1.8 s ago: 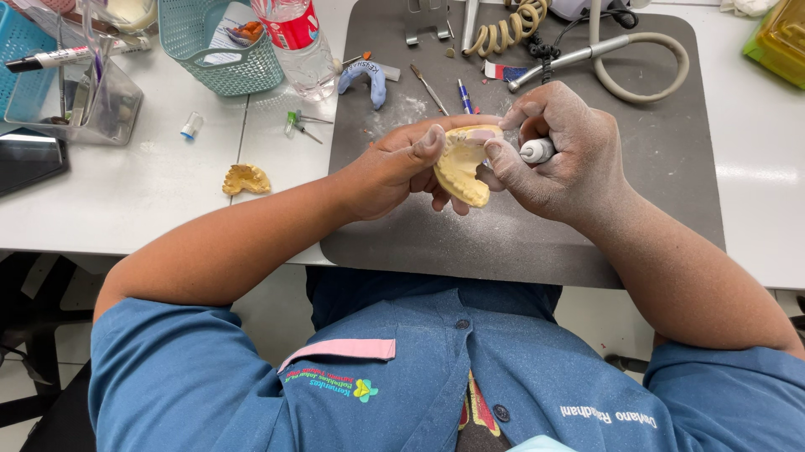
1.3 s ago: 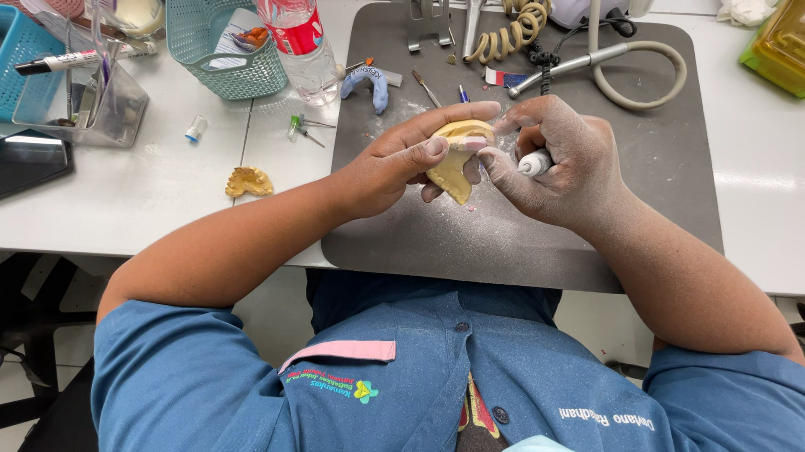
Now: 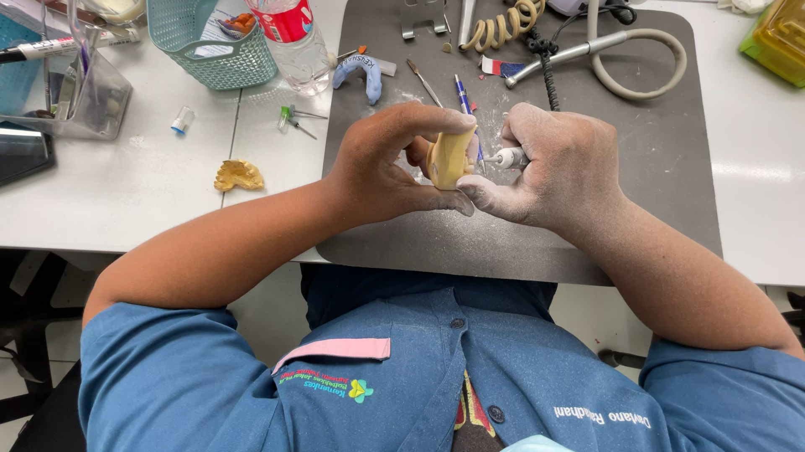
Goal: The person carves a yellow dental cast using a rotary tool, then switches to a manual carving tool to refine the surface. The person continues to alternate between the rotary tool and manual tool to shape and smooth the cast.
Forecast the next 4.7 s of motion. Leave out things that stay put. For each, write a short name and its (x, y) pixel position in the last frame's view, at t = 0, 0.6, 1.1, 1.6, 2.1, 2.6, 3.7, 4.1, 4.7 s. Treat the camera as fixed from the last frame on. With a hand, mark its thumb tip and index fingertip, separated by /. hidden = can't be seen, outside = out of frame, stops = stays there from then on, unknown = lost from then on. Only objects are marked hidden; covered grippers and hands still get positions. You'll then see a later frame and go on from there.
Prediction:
yellow dental cast with pink patch: (450, 156) (451, 171) (449, 175) stops
black rotary handpiece with coiled cord: (514, 158) (509, 156) (503, 159) (501, 162) (503, 160) (504, 154) (498, 159) stops
left hand: (465, 204)/(465, 126) (466, 214)/(477, 141) (466, 211)/(477, 146) (465, 208)/(475, 142) (464, 211)/(474, 144) (461, 215)/(475, 149) (462, 214)/(471, 145) (462, 212)/(470, 148) (460, 215)/(470, 152)
right hand: (457, 189)/(518, 158) (453, 203)/(520, 157) (451, 211)/(515, 163) (450, 211)/(516, 168) (451, 211)/(518, 169) (454, 216)/(519, 160) (450, 218)/(516, 170) stops

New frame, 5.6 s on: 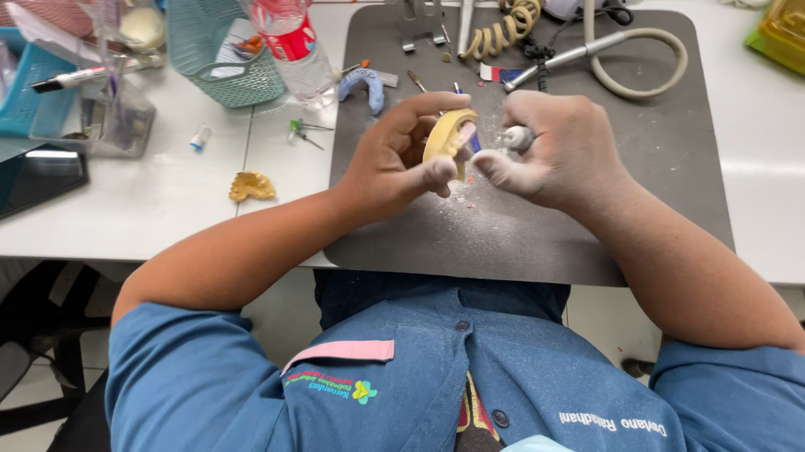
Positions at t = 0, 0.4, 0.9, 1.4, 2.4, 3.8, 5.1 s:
yellow dental cast with pink patch: (449, 138) (426, 118) (424, 130) (430, 132) (448, 116) (446, 168) (431, 140)
black rotary handpiece with coiled cord: (518, 138) (526, 120) (509, 127) (502, 135) (508, 126) (527, 74) (519, 121)
left hand: (453, 173)/(461, 105) (407, 80)/(445, 85) (436, 115)/(443, 106) (449, 124)/(457, 109) (450, 127)/(454, 82) (447, 162)/(461, 148) (429, 106)/(432, 91)
right hand: (471, 162)/(513, 140) (483, 131)/(518, 122) (476, 141)/(501, 125) (465, 147)/(482, 118) (478, 126)/(490, 96) (523, 92)/(533, 79) (524, 142)/(539, 121)

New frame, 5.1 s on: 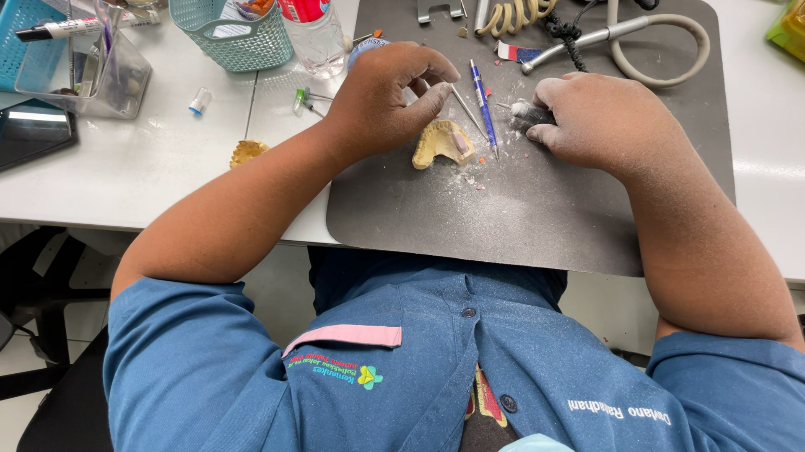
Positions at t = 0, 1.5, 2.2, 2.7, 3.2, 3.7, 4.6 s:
yellow dental cast with pink patch: (443, 142) (443, 142) (443, 142) (447, 129) (439, 124) (415, 40) (402, 50)
blue and clear toothbrush: hidden hidden hidden hidden outside (506, 25) (473, 41)
left hand: (444, 92)/(449, 76) (435, 87)/(442, 38) (438, 161)/(454, 78) (444, 149)/(456, 102) (440, 145)/(462, 112) (438, 61)/(434, 15) (426, 55)/(424, 16)
right hand: (536, 136)/(551, 116) (529, 68)/(555, 56) outside outside outside (512, 40)/(510, 40) (490, 44)/(500, 45)

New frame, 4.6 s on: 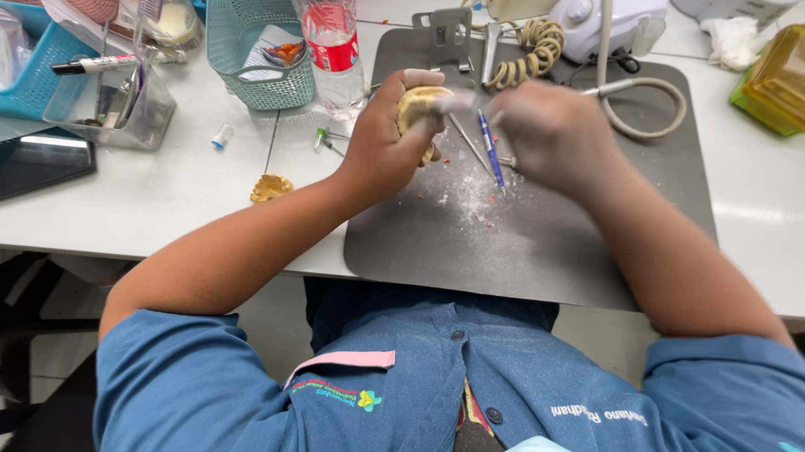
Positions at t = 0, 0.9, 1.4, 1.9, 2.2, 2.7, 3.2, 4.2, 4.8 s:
yellow dental cast with pink patch: (424, 113) (432, 122) (434, 115) (430, 122) (441, 137) (445, 164) (428, 150) hidden hidden
black rotary handpiece with coiled cord: (534, 164) (534, 164) (534, 164) (534, 164) (534, 164) (572, 178) (519, 107) (464, 100) (458, 111)
blue and clear toothbrush: (484, 108) (532, 78) (475, 132) (514, 86) (503, 104) (549, 146) (581, 64) (595, 43) (570, 44)
left hand: (444, 118)/(444, 85) (409, 102)/(447, 90) (414, 98)/(444, 92) (421, 111)/(441, 95) (434, 127)/(452, 111) (438, 167)/(452, 150) (535, 153)/(530, 124) (459, 145)/(451, 125) (455, 134)/(460, 149)
right hand: (500, 113)/(507, 113) (541, 92)/(539, 98) (486, 122)/(502, 128) (524, 94)/(539, 112) (506, 104)/(525, 113) (554, 184)/(553, 162) (529, 103)/(530, 90) (591, 61)/(591, 115) (580, 51)/(608, 92)

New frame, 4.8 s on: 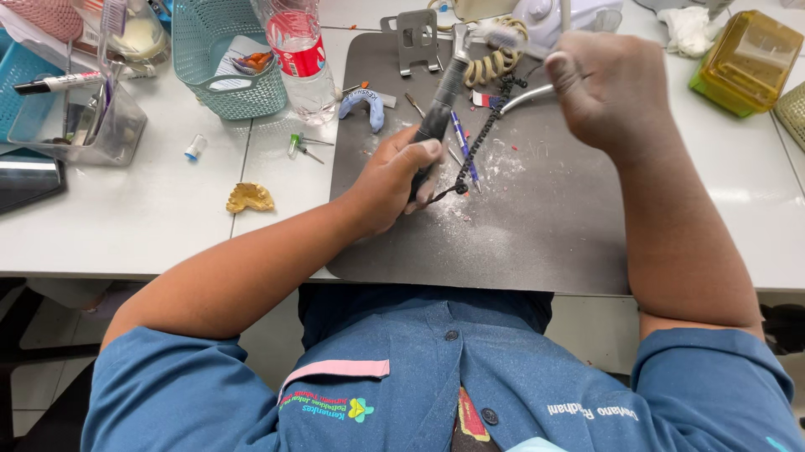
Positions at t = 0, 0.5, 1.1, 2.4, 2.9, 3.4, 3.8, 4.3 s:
black rotary handpiece with coiled cord: (435, 122) (445, 129) (427, 132) (441, 135) (445, 139) (451, 140) (459, 144) (455, 158)
blue and clear toothbrush: (542, 53) (563, 59) (583, 64) (540, 83) (567, 55) (534, 140) (578, 115) (574, 70)
left hand: (433, 144)/(439, 159) (424, 144)/(439, 180) (436, 148)/(437, 150) (454, 163)/(441, 118) (454, 165)/(443, 122) (456, 170)/(445, 128) (443, 156)/(462, 138) (441, 153)/(469, 155)
right hand: (551, 60)/(581, 99) (578, 68)/(574, 112) (597, 89)/(586, 119) (576, 99)/(585, 116) (588, 68)/(615, 86) (548, 137)/(582, 114) (587, 118)/(608, 114) (574, 93)/(610, 82)

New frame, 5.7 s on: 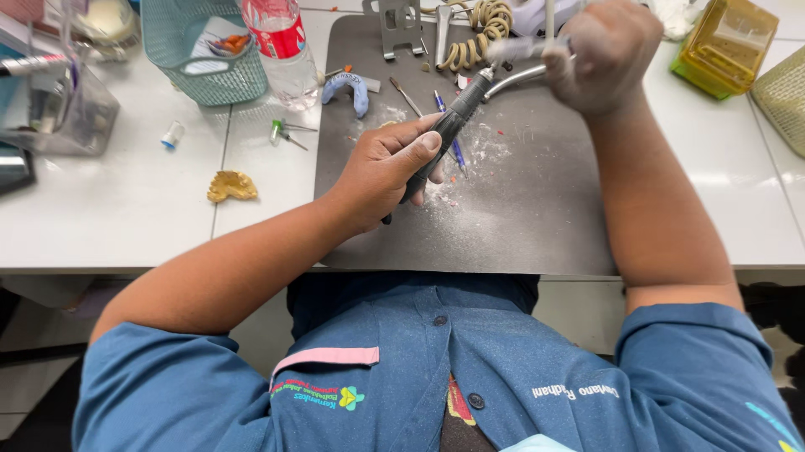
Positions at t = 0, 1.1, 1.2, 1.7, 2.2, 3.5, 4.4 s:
yellow dental cast with pink patch: (387, 126) (387, 126) (387, 126) (387, 126) (387, 126) hidden (405, 141)
black rotary handpiece with coiled cord: (443, 134) (431, 113) (432, 120) (460, 147) (458, 147) (454, 131) (480, 97)
blue and clear toothbrush: (547, 49) (541, 62) (538, 75) (536, 87) stops
left hand: (435, 139)/(454, 120) (414, 135)/(433, 96) (419, 137)/(440, 100) (447, 175)/(463, 129) (447, 175)/(460, 129) (449, 169)/(428, 135) (411, 157)/(412, 130)
right hand: (548, 61)/(586, 63) (558, 78)/(569, 69) (561, 88)/(567, 74) (537, 100)/(530, 90) (522, 103)/(531, 97) (456, 153)/(445, 126) (452, 112)/(479, 112)

